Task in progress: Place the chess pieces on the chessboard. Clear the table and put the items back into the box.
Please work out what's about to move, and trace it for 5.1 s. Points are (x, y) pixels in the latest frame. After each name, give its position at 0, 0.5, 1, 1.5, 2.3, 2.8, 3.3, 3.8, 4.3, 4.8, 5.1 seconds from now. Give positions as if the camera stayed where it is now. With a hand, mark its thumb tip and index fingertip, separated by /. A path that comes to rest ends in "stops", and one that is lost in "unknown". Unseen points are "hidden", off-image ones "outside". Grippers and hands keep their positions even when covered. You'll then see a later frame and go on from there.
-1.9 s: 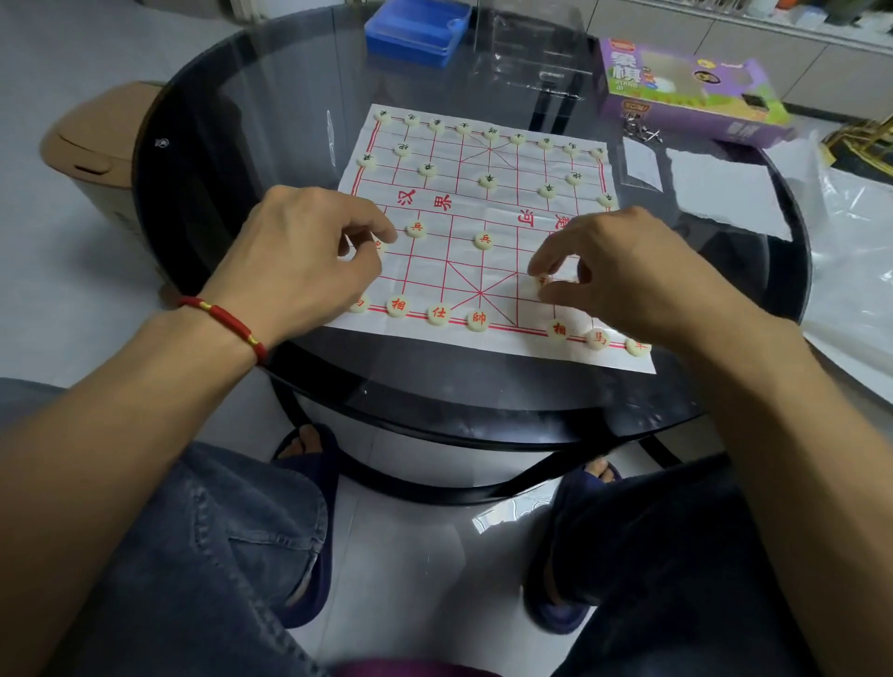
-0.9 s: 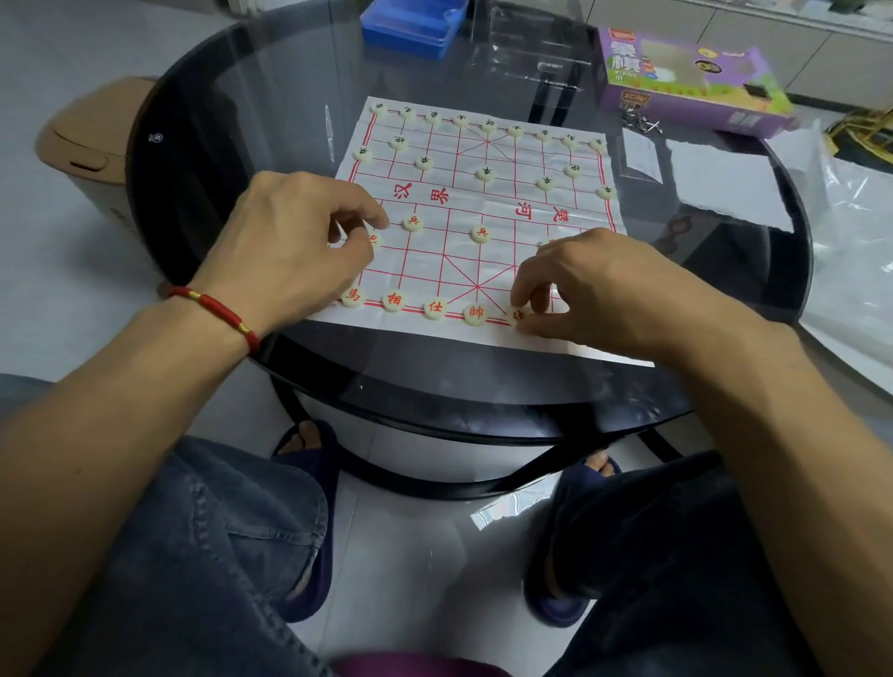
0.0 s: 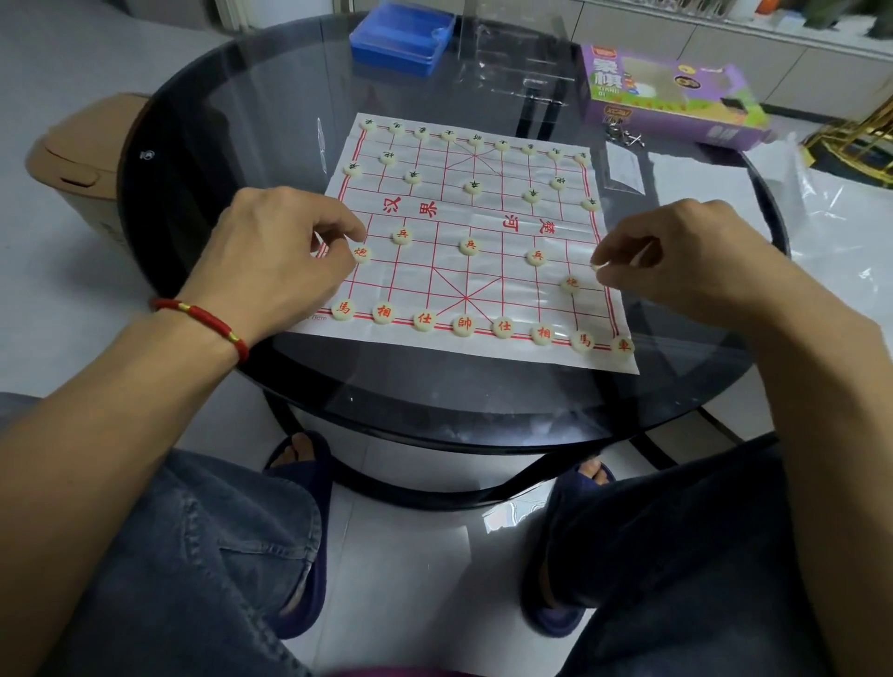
small folded white paper slip: (625, 167) (625, 167) (625, 167) (625, 167) (625, 167) (625, 167) (626, 137) (624, 18) (530, 1) outside outside
left hand: (346, 237)/(359, 222) (355, 236)/(364, 220) (355, 237)/(365, 221) (434, 202)/(451, 185) (503, 109)/(508, 89) (473, 89)/(484, 96) (477, 98)/(473, 98) (478, 107)/(478, 101) stops
right hand: (599, 275)/(592, 259) (508, 329)/(504, 314) (521, 304)/(524, 291) (577, 189)/(571, 197) (618, 150)/(620, 138) (615, 168)/(646, 159) (647, 167)/(642, 166) (625, 64)/(626, 69) (540, 24)/(536, 25) (622, 145)/(625, 135) (644, 138)/(633, 136)

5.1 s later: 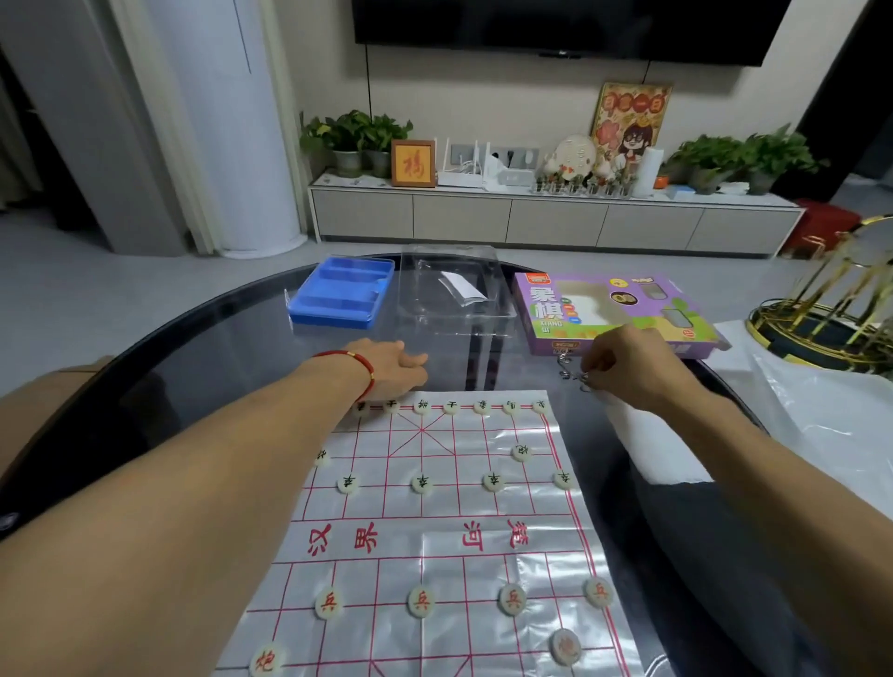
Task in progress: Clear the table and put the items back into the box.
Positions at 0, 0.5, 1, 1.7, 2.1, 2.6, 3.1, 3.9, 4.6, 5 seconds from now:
small folded white paper slip: (462, 288) (462, 288) (462, 288) (462, 288) (462, 288) (462, 288) (462, 288) (455, 303) (449, 287) (554, 341)
metal wire ring puzzle: (586, 380) (505, 299) (472, 311) hidden hidden hidden hidden hidden (448, 338) (517, 368)
metal wire ring puzzle: (564, 364) (564, 364) (564, 364) (486, 307) hidden hidden hidden hidden hidden hidden
clear plastic tray: (453, 290) (453, 290) (453, 290) (453, 290) (453, 290) (453, 290) (449, 307) (440, 305) (446, 274) (511, 306)
blue plastic case: (342, 290) (342, 290) (342, 290) (342, 290) (342, 290) (342, 290) (350, 282) (277, 260) (318, 229) (411, 236)
left hand: (422, 370)/(422, 354) (423, 377)/(423, 355) (423, 379)/(424, 355) (428, 382)/(421, 354) (427, 382)/(423, 355) (381, 334)/(380, 332) (378, 314)/(307, 280) (293, 295)/(236, 253) (336, 249)/(247, 191) (444, 248)/(339, 205)
right hand: (600, 374)/(588, 371) (505, 290)/(503, 285) (551, 324)/(549, 332) (499, 311)/(489, 308) (447, 300)/(437, 290) (452, 333)/(451, 321) (465, 330)/(465, 334) (495, 322)/(500, 336) (488, 313)/(494, 323) (571, 325)/(552, 333)

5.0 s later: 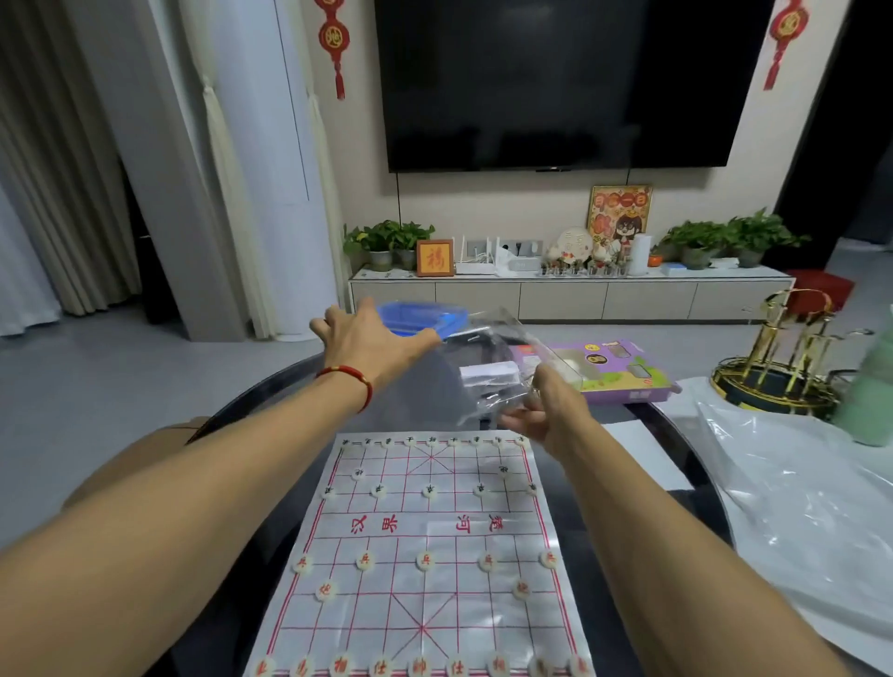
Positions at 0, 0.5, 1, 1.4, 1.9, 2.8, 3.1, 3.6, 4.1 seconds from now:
metal wire ring puzzle: (491, 403) hidden hidden hidden (506, 500) (707, 454) (739, 462) (735, 449) (738, 444)
metal wire ring puzzle: hidden hidden hidden hidden (525, 502) (717, 446) (751, 456) (750, 445) (755, 440)
clear plastic tray: (495, 366) (567, 408) (536, 429) (454, 437) (478, 467) (720, 407) (760, 412) (760, 397) (764, 391)
blue plastic case: (419, 321) (490, 372) (485, 388) (433, 406) (467, 428) (689, 386) (723, 402) (726, 390) (731, 384)
purple cardboard chess box: (596, 371) (596, 371) (596, 371) (596, 371) (596, 371) (596, 371) (586, 366) (549, 372) (538, 367)
left hand: (434, 327)/(377, 306) (546, 382)/(470, 374) (464, 383)/(462, 370) (414, 424)/(416, 420) (430, 435)/(436, 435) (580, 380)/(587, 392) (596, 401)/(586, 387) (618, 410)/(570, 365) (606, 382)/(577, 380)
right hand: (523, 373)/(516, 380) (541, 422)/(532, 425) (509, 429)/(500, 424) (499, 432)/(487, 446) (514, 448)/(514, 454) (723, 410)/(719, 413) (755, 421)/(755, 427) (755, 406)/(760, 412) (760, 402)/(766, 407)

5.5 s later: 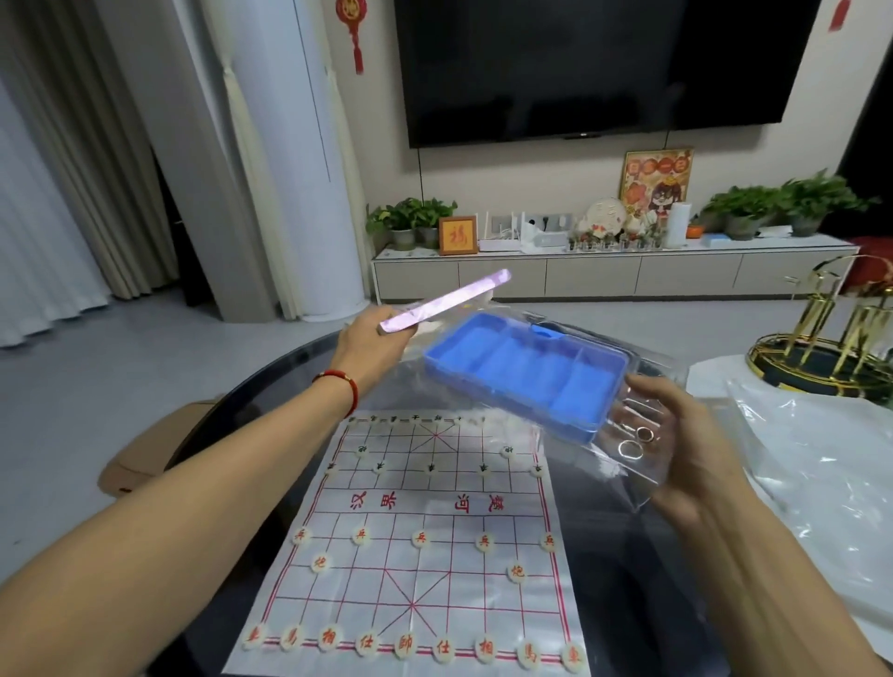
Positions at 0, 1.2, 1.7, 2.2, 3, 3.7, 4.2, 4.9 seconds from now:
metal wire ring puzzle: (631, 447) (563, 433) (537, 431) (478, 417) hidden hidden hidden hidden
metal wire ring puzzle: (643, 431) (579, 424) (554, 424) (501, 413) hidden hidden hidden hidden
clear plastic tray: (558, 391) (523, 384) (515, 380) (491, 385) (446, 377) (440, 371) (424, 367) (416, 360)
blue plastic case: (527, 371) (494, 367) (485, 361) (480, 353) (391, 325) (397, 331) hidden hidden
purple cardboard chess box: (440, 304) (396, 312) (394, 306) (433, 310) (421, 342) (430, 350) (421, 344) (417, 336)
left hand: (412, 312)/(401, 335) (367, 364)/(395, 341) (371, 352)/(393, 322) (399, 362)/(419, 313) (365, 355)/(371, 362) (365, 351)/(376, 353) (336, 321)/(365, 329) (304, 317)/(352, 302)
right hand: (620, 376)/(604, 378) (569, 385)/(571, 382) (550, 382)/(550, 381) (512, 373)/(498, 368) (449, 367)/(448, 363) (509, 350)/(497, 331) (503, 354)/(511, 334) (491, 363)/(496, 323)

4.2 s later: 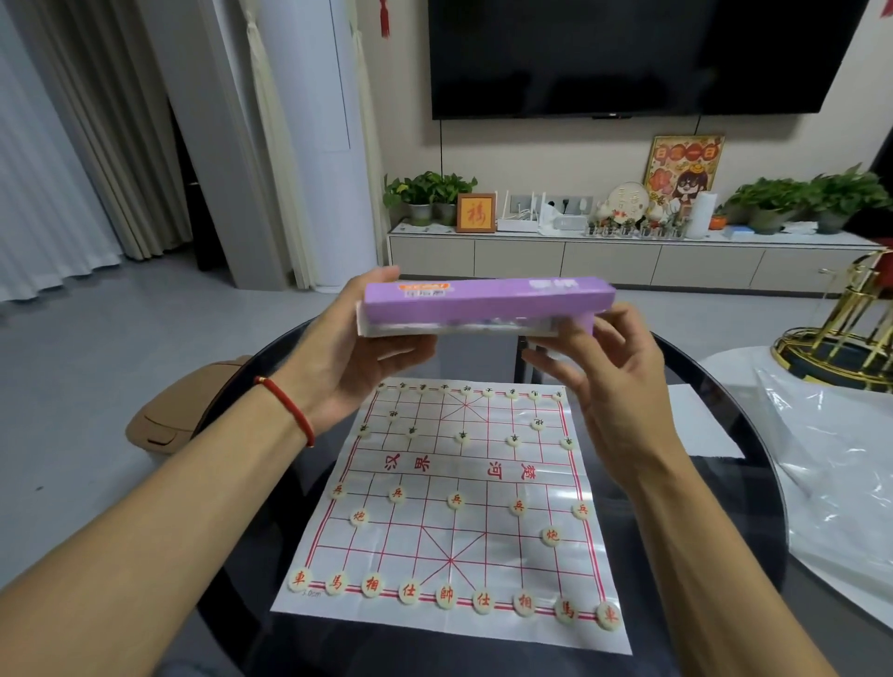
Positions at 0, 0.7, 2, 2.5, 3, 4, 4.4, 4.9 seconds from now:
clear plastic tray: (481, 329) (476, 321) hidden (527, 281) (527, 284) hidden hidden hidden
purple cardboard chess box: (484, 304) (482, 296) (509, 267) (509, 263) (513, 265) (513, 265) (504, 273) (501, 296)
left hand: (397, 278)/(423, 288) (376, 268)/(410, 261) (400, 258)/(419, 213) (398, 246)/(420, 209) (410, 263)/(439, 235) (407, 257)/(444, 237) (411, 264)/(429, 230) (442, 303)/(443, 274)
right hand: (567, 319)/(568, 302) (550, 328)/(558, 288) (606, 282)/(633, 215) (611, 281)/(638, 214) (616, 280)/(639, 216) (631, 268)/(647, 215) (611, 282)/(627, 232) (580, 320)/(597, 291)

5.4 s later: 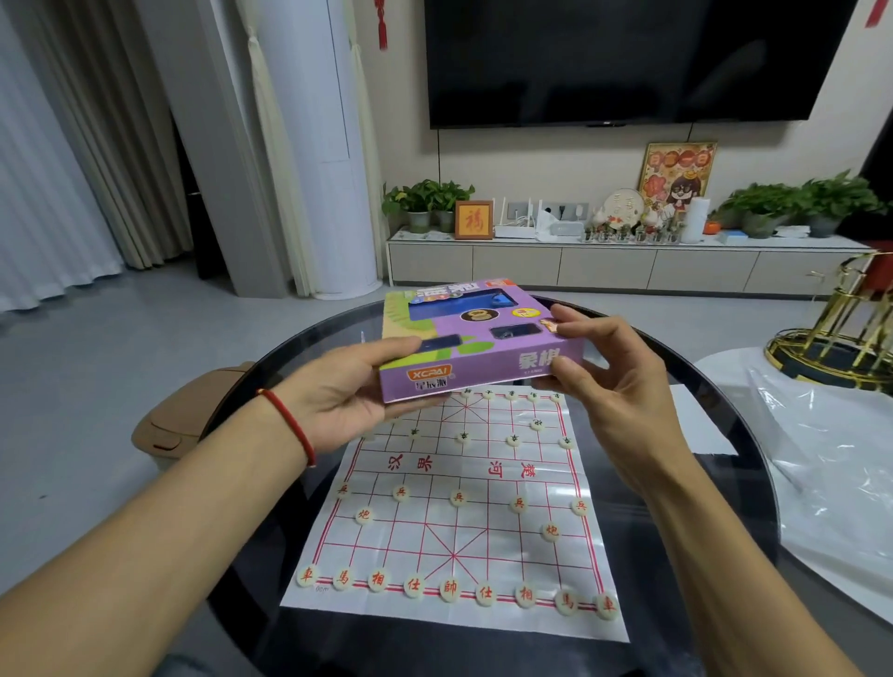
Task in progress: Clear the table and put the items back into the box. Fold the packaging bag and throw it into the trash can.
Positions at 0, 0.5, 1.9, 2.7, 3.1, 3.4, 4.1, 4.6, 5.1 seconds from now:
blue plastic case: (460, 303) (448, 300) (615, 319) stops
purple cardboard chess box: (474, 332) (468, 322) (631, 331) stops
translucent white plastic packaging bag: (826, 461) (826, 461) (826, 461) (826, 461) outside hidden (860, 360) (410, 323) (317, 395)
left hand: (423, 348)/(433, 350) (475, 350)/(476, 349) (581, 342)/(568, 348) (708, 469)/(719, 452) (814, 458)/(819, 425) (887, 297)/outside (669, 133)/(628, 192) (278, 203)/(308, 214) (143, 269)/(165, 290)
right hand: (559, 363)/(561, 339) (581, 371)/(596, 341) (660, 418)/(660, 409) (822, 566)/(813, 523) outside outside outside (583, 249)/(506, 287) (433, 316)/(424, 318)

